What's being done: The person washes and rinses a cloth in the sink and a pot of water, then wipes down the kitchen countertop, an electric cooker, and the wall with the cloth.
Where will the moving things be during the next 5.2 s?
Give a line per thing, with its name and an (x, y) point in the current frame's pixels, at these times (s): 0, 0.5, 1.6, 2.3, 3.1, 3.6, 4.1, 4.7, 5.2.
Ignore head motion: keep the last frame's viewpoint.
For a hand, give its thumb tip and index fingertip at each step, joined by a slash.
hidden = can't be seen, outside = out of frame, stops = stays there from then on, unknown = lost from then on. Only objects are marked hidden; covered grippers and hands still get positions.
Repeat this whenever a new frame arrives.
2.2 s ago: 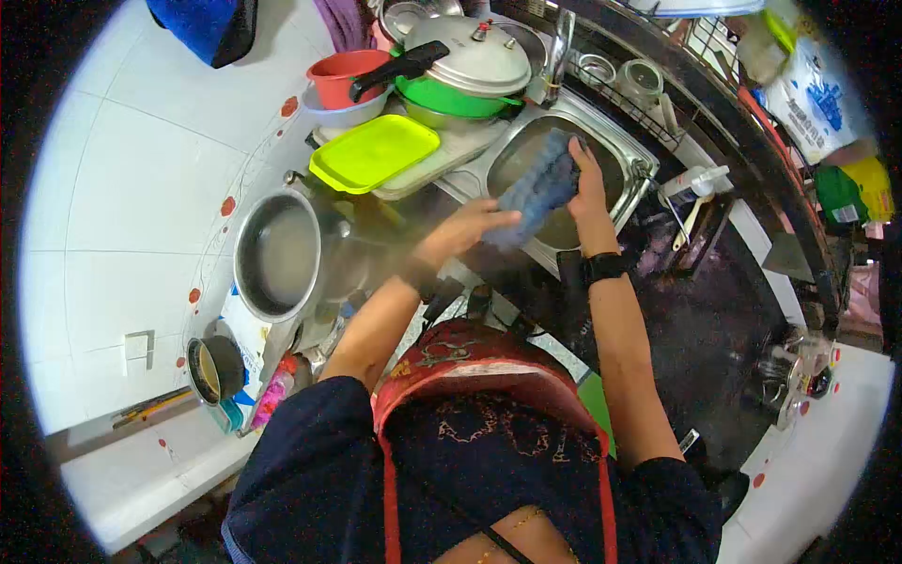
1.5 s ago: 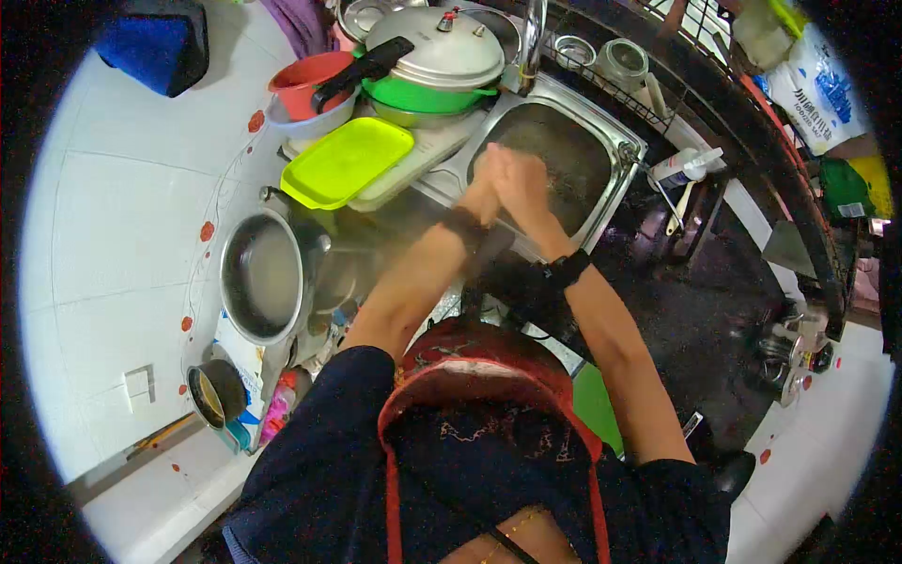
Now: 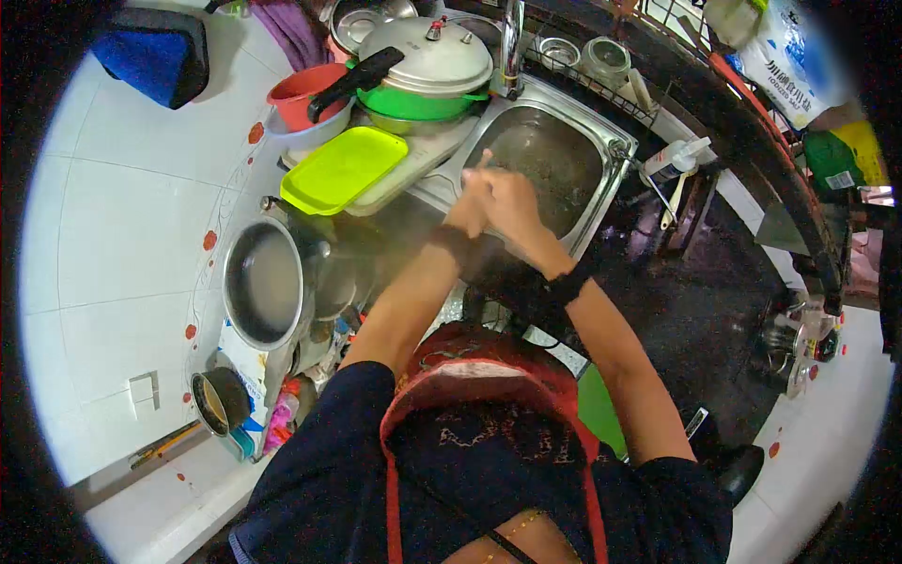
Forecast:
blue-grey cleaning cloth: (518, 194) (511, 196) hidden (504, 191) (516, 193) (509, 193) (519, 201) (538, 181) (532, 168)
left hand: (513, 186)/(512, 170) (507, 161)/(515, 161) (506, 203)/(502, 184) (477, 174)/(481, 179) (501, 167)/(520, 174) (489, 171)/(493, 178) (519, 206)/(521, 194) (513, 158)/(532, 162) (545, 170)/(550, 175)
right hand: (478, 178)/(486, 178) (501, 156)/(510, 161) (491, 160)/(495, 173) (523, 222)/(528, 212) (503, 168)/(505, 171) (524, 190)/(527, 184) (521, 203)/(517, 193) (549, 159)/(529, 164) (513, 146)/(513, 153)

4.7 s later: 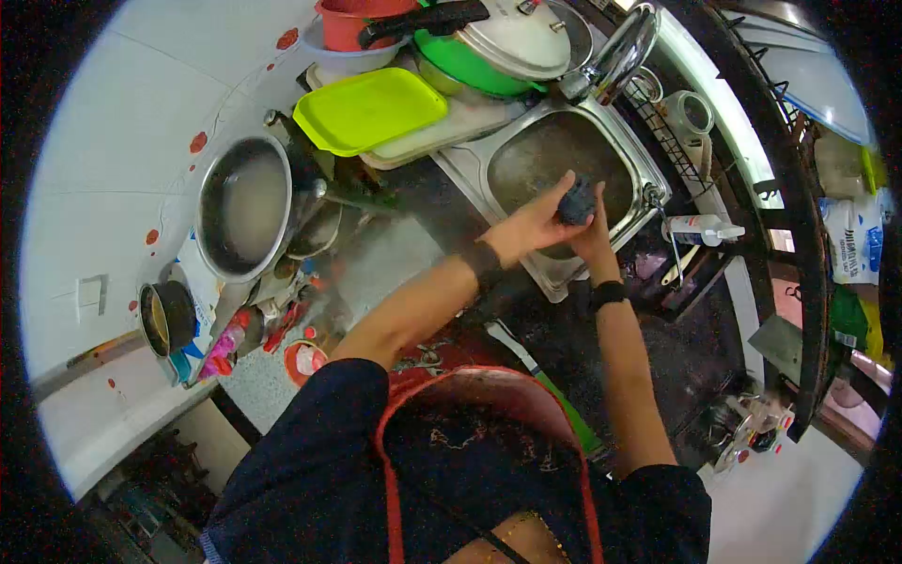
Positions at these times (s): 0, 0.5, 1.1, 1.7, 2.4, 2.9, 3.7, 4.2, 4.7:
blue-grey cleaning cloth: (576, 202) (577, 187) (574, 200) (604, 216) (569, 226) (443, 239) (240, 206) (249, 200) (210, 234)
left hand: (566, 172)/(582, 182) (591, 196)/(592, 202) (581, 221)/(574, 221) (596, 226)/(602, 233) (578, 243)/(570, 241) (404, 244)/(414, 234) (228, 229)/(221, 205) (245, 211)/(246, 204) (217, 217)/(216, 206)
right hand: (593, 183)/(569, 178) (566, 157)/(561, 162) (563, 169)/(563, 176) (600, 165)/(589, 170) (559, 183)/(562, 185) (453, 233)/(452, 201) (244, 190)/(240, 172) (259, 202)/(257, 173) (171, 241)/(186, 236)

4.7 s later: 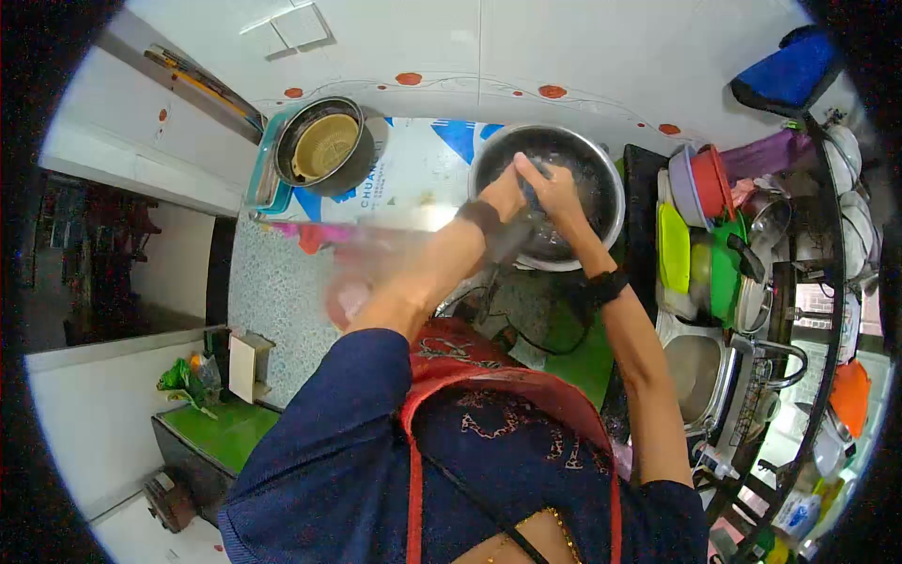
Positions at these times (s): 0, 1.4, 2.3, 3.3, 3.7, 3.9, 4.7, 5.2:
blue-grey cleaning cloth: (531, 190) (542, 194) (532, 196) (543, 206) (567, 196) (580, 198) (554, 192) (547, 202)
left hand: (533, 177)/(541, 169) (555, 195)/(559, 179) (532, 170)/(548, 175) (548, 195)/(554, 195) (572, 167)/(578, 193) (580, 176)/(588, 191) (576, 205)/(556, 215) (564, 215)/(557, 213)
right hand: (522, 158)/(522, 165) (545, 159)/(545, 167) (540, 182)/(544, 174) (552, 214)/(557, 199) (589, 171)/(576, 175) (607, 169)/(577, 162) (563, 148)/(557, 159) (557, 159)/(567, 171)

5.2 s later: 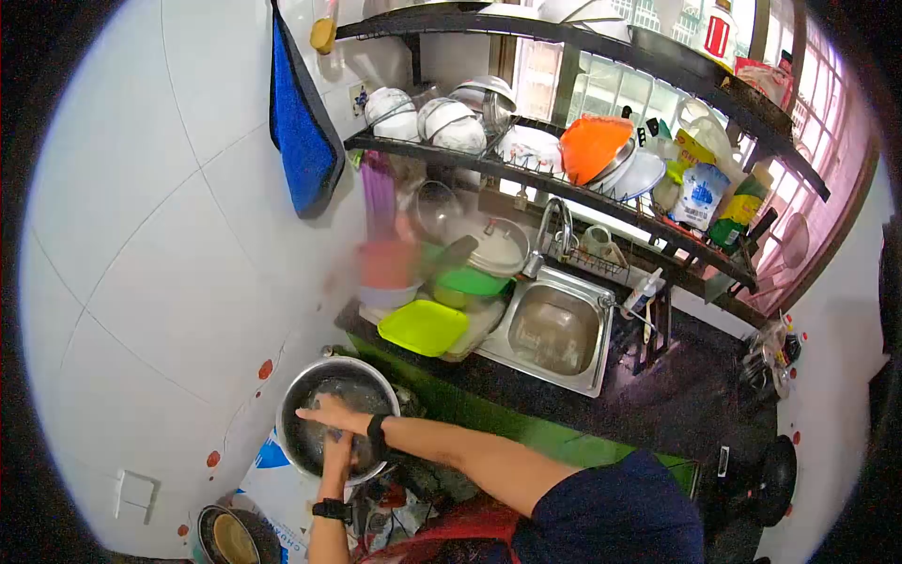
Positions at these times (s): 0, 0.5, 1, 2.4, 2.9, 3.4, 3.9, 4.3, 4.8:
blue-grey cleaning cloth: (334, 431) (320, 435) (327, 438) (549, 430) (623, 486) (628, 536) outside hidden hidden
left hand: (347, 424)/(346, 427) (312, 425)/(331, 426) (334, 425)/(336, 435) (538, 437)/(535, 436) (621, 456)/(619, 463) (643, 512)/(639, 518) outside unknown
right hand: (303, 409)/(319, 402) (308, 420)/(292, 413) (289, 410)/(299, 420) (560, 428)/(547, 422) (637, 494)/(638, 478) (642, 551)/(642, 538) outside unknown

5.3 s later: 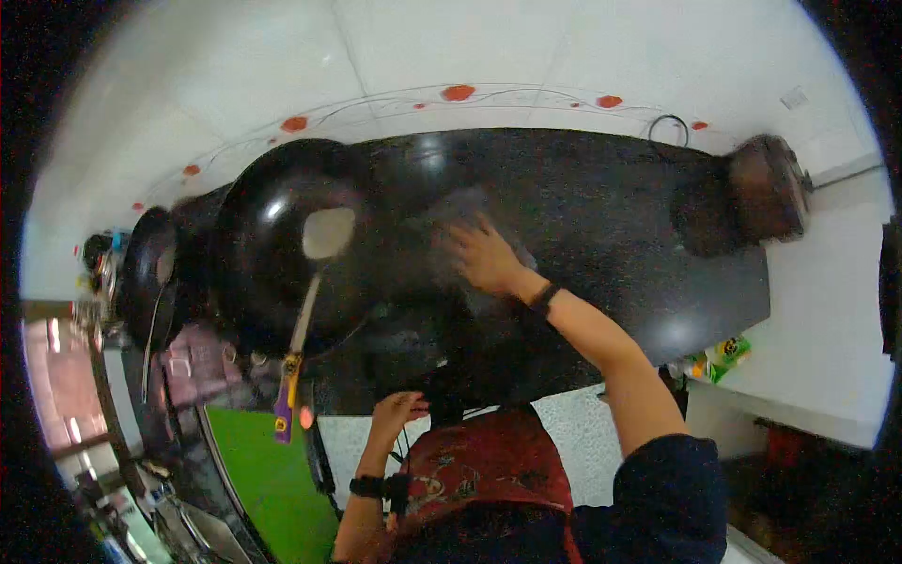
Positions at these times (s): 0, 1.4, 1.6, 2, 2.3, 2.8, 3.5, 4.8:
blue-grey cleaning cloth: (472, 245) (712, 300) (757, 280) (769, 275) (767, 295) (818, 238) (765, 260) (744, 244)
left hand: (412, 391)/(419, 391) (630, 358)/(624, 323) (638, 365)/(630, 321) (649, 358)/(631, 315) (652, 358)/(632, 315) (652, 359)/(636, 316) (803, 238)/(815, 216) (798, 223)/(810, 202)
right hand: (453, 253)/(439, 228) (705, 318)/(708, 297) (751, 278)/(759, 266) (768, 264)/(773, 255) (759, 284)/(766, 278) (818, 242)/(824, 237) (766, 252)/(772, 249) (739, 238)/(735, 235)

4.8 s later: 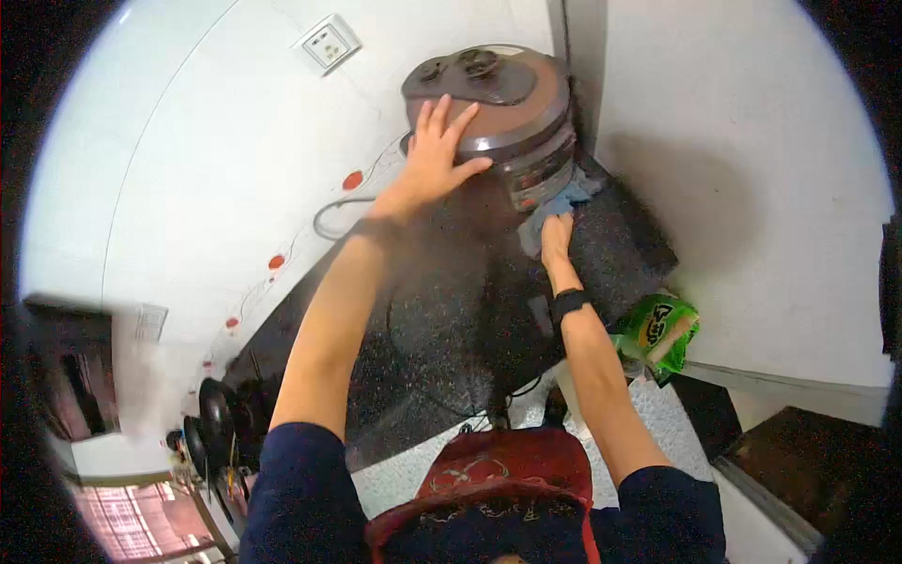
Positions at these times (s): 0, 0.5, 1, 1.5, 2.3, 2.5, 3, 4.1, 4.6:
blue-grey cleaning cloth: (561, 206) (494, 209) (487, 187) (479, 171) (480, 243) (470, 236) (403, 142) (415, 195) (413, 177)
left hand: (486, 159)/(474, 105) (469, 132)/(473, 103) (467, 139)/(473, 107) (464, 141)/(486, 125) (457, 140)/(458, 110) (445, 133)/(458, 116) (409, 157)/(413, 149) (430, 209)/(429, 200) (415, 185)/(423, 177)
right hand: (541, 209)/(540, 207) (473, 206)/(464, 194) (467, 192)/(452, 182) (455, 193)/(445, 180) (430, 228)/(424, 208) (460, 241)/(442, 220) (375, 144)/(373, 142) (465, 240)/(456, 225) (472, 239)/(459, 217)

